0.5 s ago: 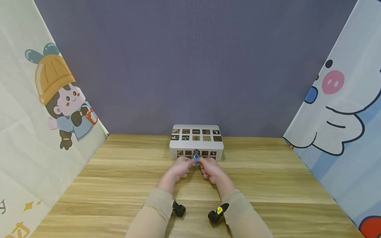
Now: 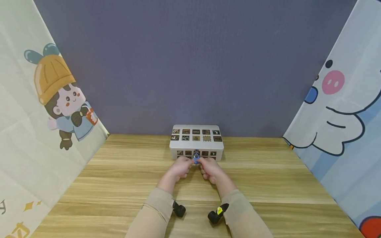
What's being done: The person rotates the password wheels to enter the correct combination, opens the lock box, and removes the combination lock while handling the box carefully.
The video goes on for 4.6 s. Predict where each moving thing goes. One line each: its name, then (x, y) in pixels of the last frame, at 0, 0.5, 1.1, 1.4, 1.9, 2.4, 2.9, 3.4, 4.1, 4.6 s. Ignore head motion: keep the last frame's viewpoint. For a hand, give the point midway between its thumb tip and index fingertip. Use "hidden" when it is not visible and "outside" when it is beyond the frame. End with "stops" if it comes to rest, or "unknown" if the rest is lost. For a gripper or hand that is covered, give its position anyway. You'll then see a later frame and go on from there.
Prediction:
right hand: (197, 164) (198, 164) (198, 163) (198, 163) (201, 157) (204, 156) (201, 158) (198, 163) stops

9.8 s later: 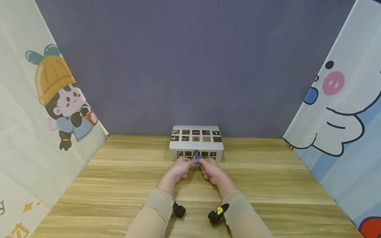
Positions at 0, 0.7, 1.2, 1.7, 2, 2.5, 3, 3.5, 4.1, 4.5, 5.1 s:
right hand: (198, 164) (198, 164) (198, 163) (202, 158) (203, 157) (202, 158) (199, 162) stops

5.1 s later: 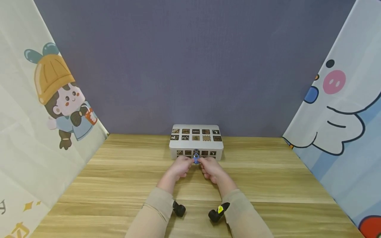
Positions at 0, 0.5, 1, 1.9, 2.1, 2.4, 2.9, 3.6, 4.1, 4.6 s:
right hand: (199, 164) (199, 162) (202, 157) (201, 158) (200, 160) (198, 162) stops

